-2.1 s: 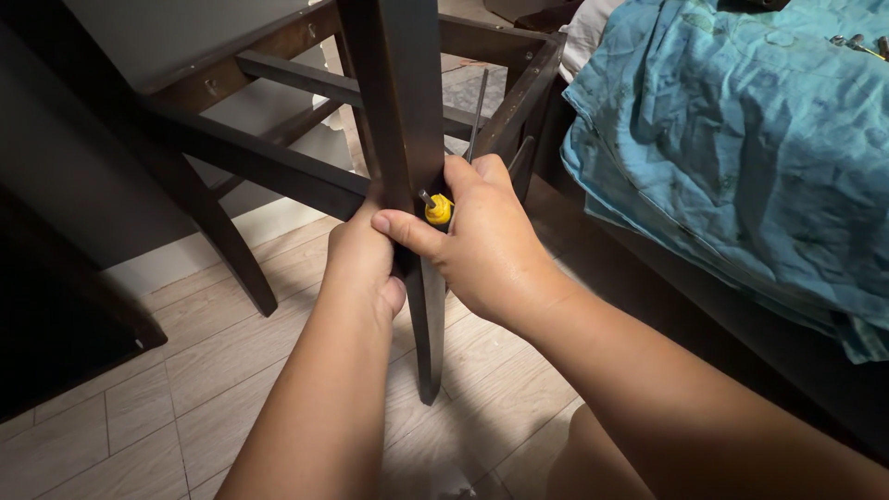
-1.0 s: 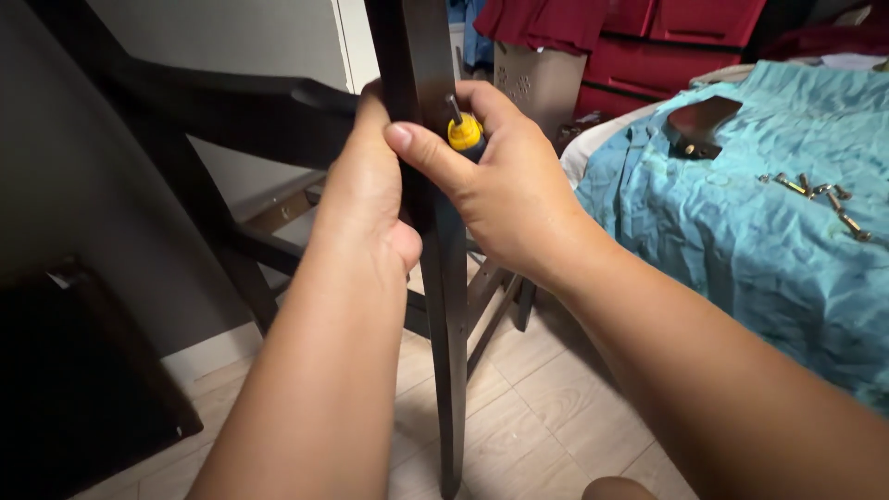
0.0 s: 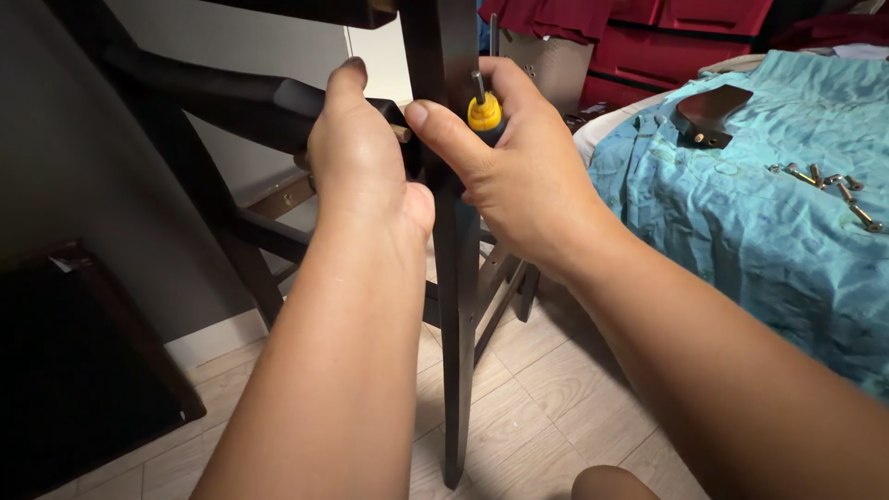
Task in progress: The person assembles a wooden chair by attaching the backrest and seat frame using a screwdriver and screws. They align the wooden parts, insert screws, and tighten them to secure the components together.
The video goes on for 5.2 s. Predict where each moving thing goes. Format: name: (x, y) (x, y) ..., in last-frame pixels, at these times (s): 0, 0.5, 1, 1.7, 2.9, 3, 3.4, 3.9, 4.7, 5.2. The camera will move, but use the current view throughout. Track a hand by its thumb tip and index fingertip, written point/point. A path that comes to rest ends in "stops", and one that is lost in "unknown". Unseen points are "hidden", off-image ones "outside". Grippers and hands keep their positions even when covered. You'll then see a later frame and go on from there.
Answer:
yellow and black T-handle screwdriver: (486, 115) (484, 131) (488, 173) (529, 152) (524, 144) (547, 148) (519, 212) (545, 354) hidden outside
narrow dark wooden backrest slat: (250, 106) (262, 122) (275, 146) (231, 127) (233, 143) (234, 116) outside hidden outside outside
dark wooden chair frame: (444, 250) (452, 248) (455, 271) (427, 180) (411, 186) stops
left hand: (349, 71)/(385, 79) (355, 84)/(400, 84) (371, 126)/(403, 151) (371, 143)/(371, 141) (346, 205)/(347, 215) (324, 196)/(333, 218) (5, 30)/(241, 157) unknown
right hand: (411, 109)/(436, 78) (414, 130)/(437, 86) (427, 170)/(454, 113) (453, 183)/(479, 62) (434, 157)/(476, 124) (445, 160)/(469, 152) (411, 157)/(409, 250) (441, 228)/(358, 301) outside outside

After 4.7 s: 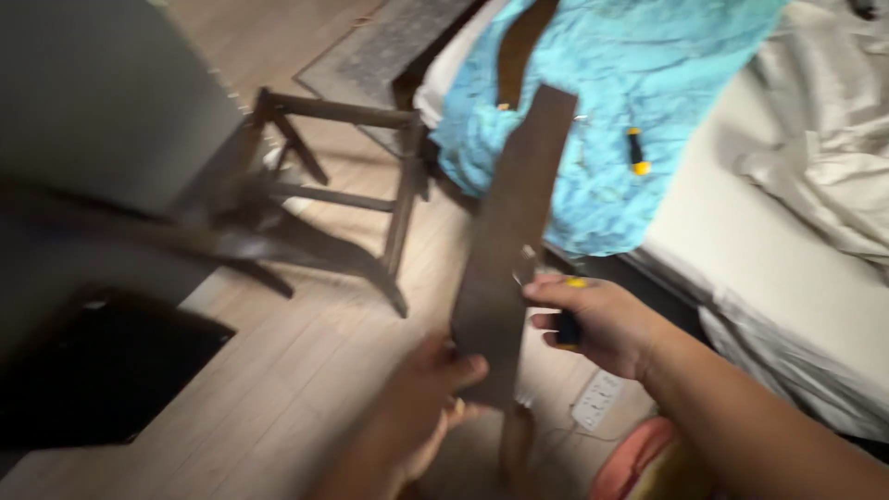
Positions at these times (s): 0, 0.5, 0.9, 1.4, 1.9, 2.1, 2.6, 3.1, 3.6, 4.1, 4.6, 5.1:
yellow and black T-handle screwdriver: (569, 308) (633, 181) (599, 130) (586, 103) (598, 86) (604, 74) (590, 90) (472, 211) (366, 259) (337, 276) (331, 277) (350, 268)
narrow dark wooden backrest slat: (514, 243) (579, 101) (569, 49) (556, 63) (555, 74) (558, 65) stops
wide brown wooden backrest slat: (125, 229) (125, 229) (125, 229) (125, 229) (125, 229) (125, 229) (125, 229) (125, 229) (125, 229) (86, 240) (66, 255) (34, 268)
dark wooden chair frame: (326, 197) (326, 197) (326, 197) (326, 197) (326, 197) (326, 197) (326, 197) (326, 197) (326, 197) (282, 203) (221, 199) (68, 213)
left hand: (478, 359)/(482, 331) (557, 176)/(556, 172) (535, 135)/(529, 129) (530, 127)/(528, 125) (533, 132)/(517, 131) (535, 127)/(525, 124) (508, 142)/(498, 134) (394, 318)/(412, 325) (290, 224)/(324, 239) (340, 251)/(346, 262) (319, 265)/(317, 269) (312, 284)/(337, 291)
right hand: (532, 288)/(529, 291) (596, 167)/(596, 178) (572, 125)/(563, 129) (564, 110)/(559, 100) (575, 88)/(569, 82) (581, 75)/(574, 67) (573, 67)/(544, 79) (425, 237)/(408, 197) (304, 292)/(336, 222) (290, 281)/(319, 244) (278, 284)/(311, 241) (300, 279)/(328, 279)

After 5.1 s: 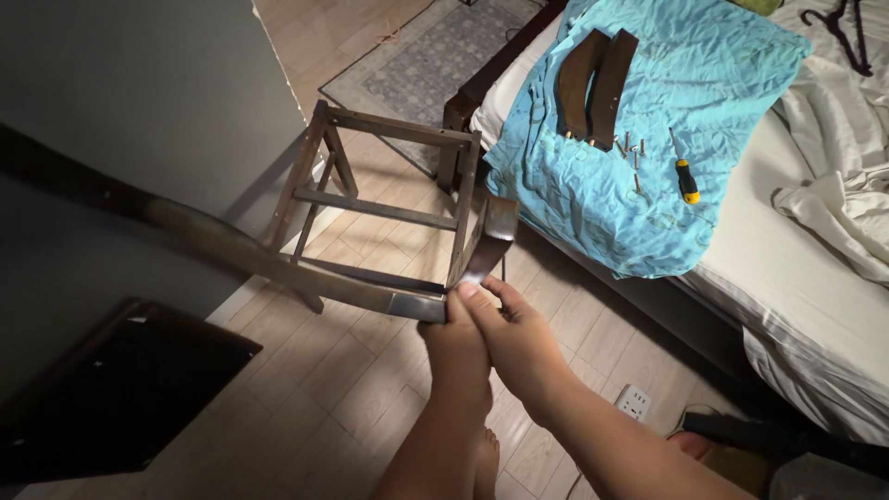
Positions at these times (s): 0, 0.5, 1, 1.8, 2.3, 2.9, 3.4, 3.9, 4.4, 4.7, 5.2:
yellow and black T-handle screwdriver: (503, 278) (505, 375) (524, 393) (599, 215) (669, 127) (663, 126) (660, 125) (669, 119) (670, 106) (647, 114) (633, 203)
wide brown wooden backrest slat: (292, 271) (317, 313) (344, 278) (446, 114) (604, 13) (643, 36) (608, 82) (606, 94) (612, 76) stops
left hand: (457, 291)/(475, 298) (478, 338)/(485, 331) (363, 332)/(350, 301) (396, 128)/(403, 108) (565, 20)/(565, 22) (601, 97)/(591, 97) (581, 123)/(573, 120) (574, 136)/(556, 135) (574, 147)/(543, 140) (513, 253)/(497, 262) (476, 264)/(443, 276)
right hand: (467, 287)/(467, 287) (487, 333)/(468, 310) (515, 392)/(494, 342) (572, 175)/(552, 155) (643, 71)/(620, 92) (643, 108)/(634, 116) (647, 128)/(642, 111) (656, 120)/(647, 108) (649, 108)/(640, 97) (633, 128)/(613, 112) (626, 222)/(594, 210)

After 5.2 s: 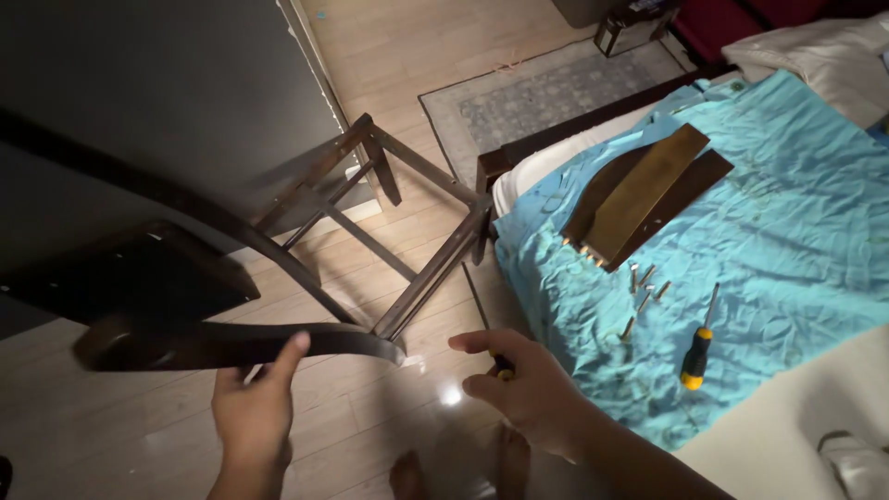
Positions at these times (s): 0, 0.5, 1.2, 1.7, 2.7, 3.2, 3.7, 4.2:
yellow and black T-handle screwdriver: (503, 368) (419, 401) (378, 410) (358, 401) (325, 396) (307, 472) (341, 411) (360, 369)
dark wooden chair frame: (368, 243) (352, 233) (327, 228) (315, 224) (319, 226) (358, 222) stops
left hand: (299, 343)/(273, 336) (257, 316)/(247, 319) (147, 308)/(127, 307) (91, 292)/(63, 286) (140, 314)/(125, 309) (217, 349)/(219, 328) (304, 337)/(288, 318) (309, 322)/(288, 314)
right hand: (470, 389)/(458, 351) (379, 418)/(380, 374) (338, 430)/(339, 384) (321, 430)/(321, 381) (298, 422)/(301, 369) (282, 497)/(307, 434) (330, 423)/(332, 394) (354, 377)/(351, 351)

